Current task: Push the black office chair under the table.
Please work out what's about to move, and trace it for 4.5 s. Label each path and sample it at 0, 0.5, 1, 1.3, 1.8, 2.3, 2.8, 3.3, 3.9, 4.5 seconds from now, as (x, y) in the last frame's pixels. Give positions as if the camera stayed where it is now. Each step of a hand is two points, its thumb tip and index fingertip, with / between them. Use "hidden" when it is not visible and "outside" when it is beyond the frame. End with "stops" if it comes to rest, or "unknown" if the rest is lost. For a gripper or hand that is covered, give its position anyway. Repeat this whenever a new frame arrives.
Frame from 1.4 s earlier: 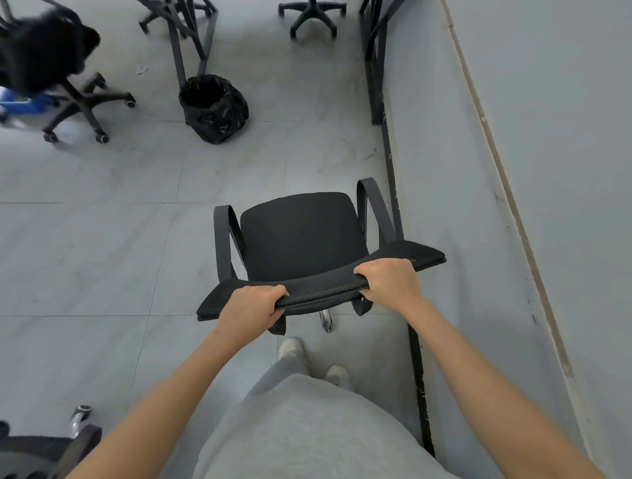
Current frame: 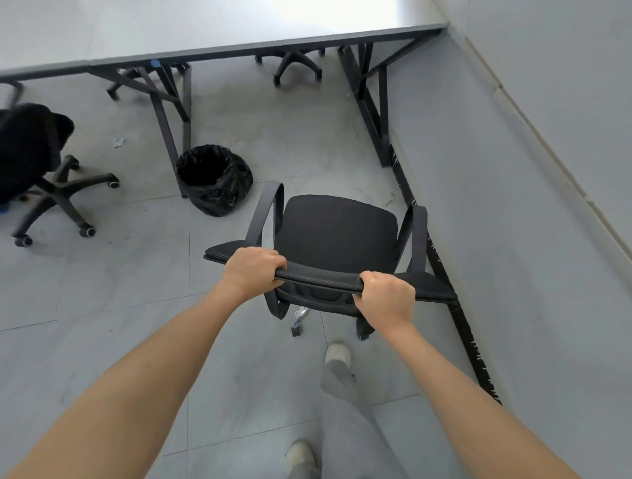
black office chair with chrome base: (331, 257) (313, 161) (294, 85) (300, 61) (317, 30) (318, 31) (320, 36) (326, 38) (328, 38) (330, 37)
left hand: (284, 273)/(284, 269) (259, 174)/(262, 172) (254, 90)/(259, 92) (258, 60)/(262, 64) (289, 21)/(282, 42) (291, 38)/(283, 38) (302, 42)/(299, 52) (301, 44)/(296, 53) (309, 45)/(303, 55) (309, 42)/(304, 51)
right hand: (360, 307)/(369, 300) (329, 214)/(332, 196) (306, 125)/(309, 113) (306, 92)/(309, 79) (324, 45)/(325, 46) (339, 25)/(344, 44) (360, 33)/(363, 49) (366, 43)/(370, 49) (372, 35)/(376, 46) (371, 37)/(372, 47)

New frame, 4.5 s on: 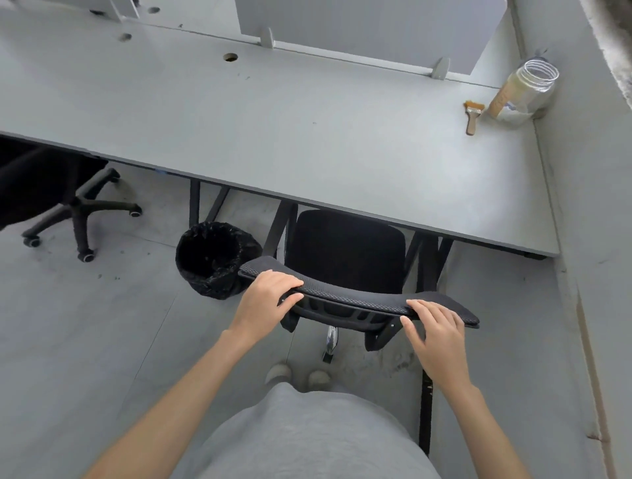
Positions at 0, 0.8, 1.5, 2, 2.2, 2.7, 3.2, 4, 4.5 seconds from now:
black office chair with chrome base: (346, 281) (329, 269) stops
black office chair with black base: (44, 188) (44, 188) (44, 188) (44, 188) (44, 188) (2, 190) (14, 193) (43, 197) (34, 206)
left hand: (302, 294)/(301, 286) outside outside outside outside outside outside outside outside
right hand: (404, 316)/(408, 306) (108, 339)/(92, 344) outside outside outside outside outside outside outside

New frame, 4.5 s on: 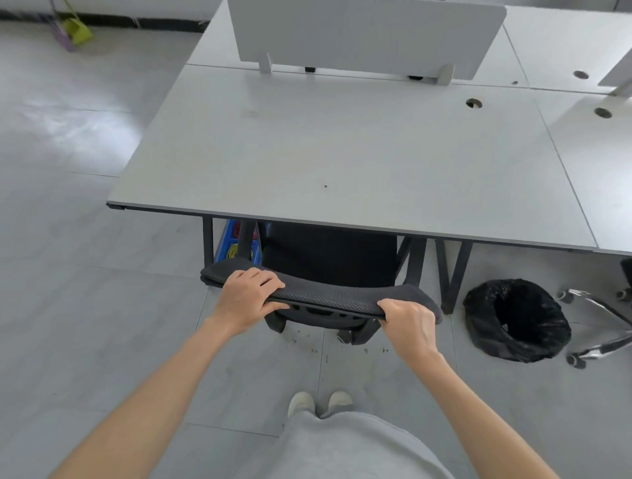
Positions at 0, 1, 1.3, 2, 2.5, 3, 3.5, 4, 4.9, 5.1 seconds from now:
black office chair with black base: (324, 284) (344, 286) (344, 286) (354, 274) (354, 274) (354, 274) hidden hidden hidden hidden
left hand: (288, 295)/(279, 285) (320, 311)/(308, 298) (336, 319)/(318, 308) (275, 324)/(281, 312) outside outside outside outside outside outside
right hand: (390, 330)/(388, 326) (398, 325)/(405, 317) (411, 328)/(415, 317) (350, 322)/(338, 310) (206, 379)/(186, 383) (95, 298)/(75, 299) outside (1, 144)/outside (75, 23)/(67, 12) (100, 7)/outside

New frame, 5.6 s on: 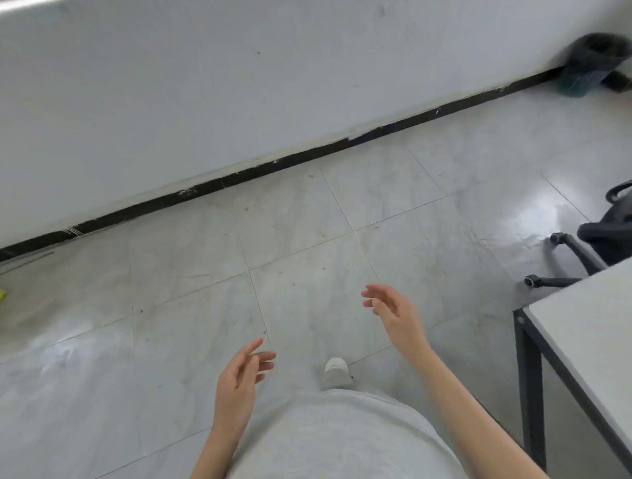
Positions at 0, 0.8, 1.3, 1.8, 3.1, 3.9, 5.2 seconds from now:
black office chair with gray armrests: (610, 237) (610, 237) (610, 237) (610, 237) outside outside (629, 214)
left hand: (253, 359)/(266, 342) (402, 82)/(416, 75) (464, 48)/(475, 47) (579, 14)/(593, 10) outside outside outside
right hand: (375, 303)/(365, 291) (453, 161)/(453, 146) (548, 64)/(549, 53) (598, 60)/(606, 48) outside outside outside

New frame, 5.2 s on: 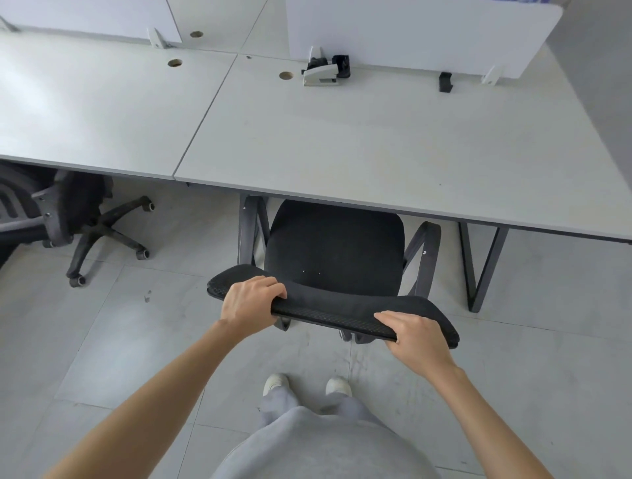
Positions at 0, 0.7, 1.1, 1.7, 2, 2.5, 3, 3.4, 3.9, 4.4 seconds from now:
black office chair with gray armrests: (334, 277) (338, 282) outside stops
black mesh office chair with gray frame: (44, 207) (44, 207) (44, 207) (44, 207) (44, 207) (44, 207) (44, 207) (44, 207) (35, 212) (22, 218)
left hand: (267, 314)/(280, 303) (274, 324)/(287, 314) (266, 320)/(272, 303) outside outside outside outside outside outside outside
right hand: (384, 343)/(378, 322) (398, 355)/(384, 330) (338, 334)/(324, 307) (125, 380)/(95, 383) (73, 360)/(45, 365) outside outside outside outside outside

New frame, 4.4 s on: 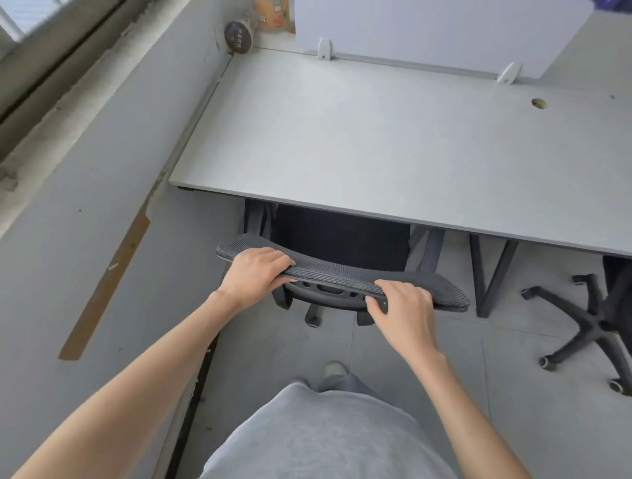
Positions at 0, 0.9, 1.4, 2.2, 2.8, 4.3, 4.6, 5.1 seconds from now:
black mesh office chair with gray frame: (338, 267) (360, 265) (370, 289) (389, 300) (385, 324) (370, 266) (374, 257) (373, 254)
left hand: (292, 274)/(288, 267) (334, 270)/(325, 270) (298, 290)/(303, 291) (372, 384)/(380, 376) (417, 463)/(424, 459) (348, 256)/(349, 250) (347, 242)/(349, 232) (357, 232)/(356, 225)
right hand: (372, 300)/(379, 290) (447, 297)/(446, 287) (408, 389)/(419, 384) (539, 384)/(525, 374) (586, 416)/(559, 393) (479, 272)/(467, 269) (472, 252)/(465, 251) (465, 259)/(465, 247)

